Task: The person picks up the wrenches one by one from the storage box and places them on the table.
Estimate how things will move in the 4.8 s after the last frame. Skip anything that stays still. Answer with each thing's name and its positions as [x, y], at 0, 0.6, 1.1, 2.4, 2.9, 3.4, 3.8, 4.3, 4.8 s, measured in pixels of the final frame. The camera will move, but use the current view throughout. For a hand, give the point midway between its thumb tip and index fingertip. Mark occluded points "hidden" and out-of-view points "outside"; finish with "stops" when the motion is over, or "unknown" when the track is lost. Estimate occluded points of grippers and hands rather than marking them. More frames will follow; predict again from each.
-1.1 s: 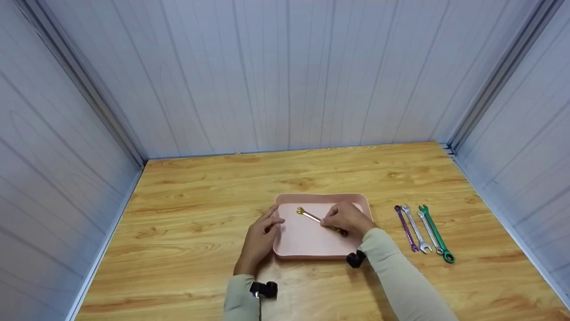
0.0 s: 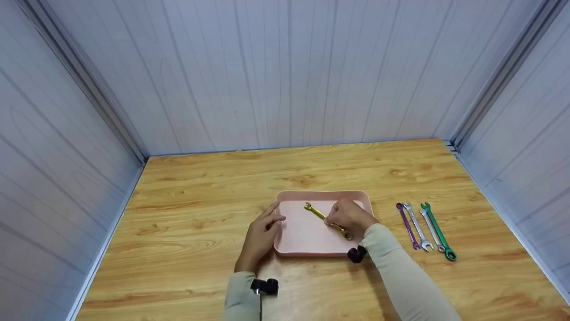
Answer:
gold combination wrench: [328, 221] [331, 221] [334, 216] [335, 212] [336, 212] [337, 211] [340, 209] [343, 202] [349, 197]
right hand: [327, 222] [327, 222] [332, 214] [329, 209] [331, 208] [332, 208] [334, 204] [338, 197] [343, 192]

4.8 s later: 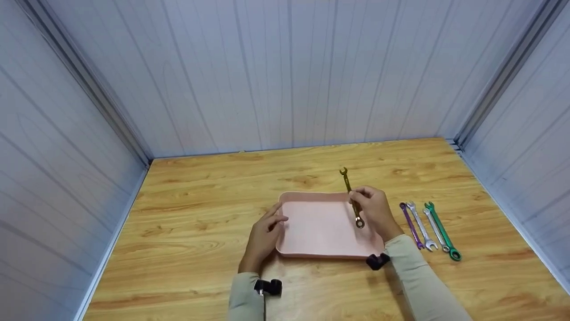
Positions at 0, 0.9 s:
gold combination wrench: [352, 197] [375, 198]
right hand: [346, 192] [370, 193]

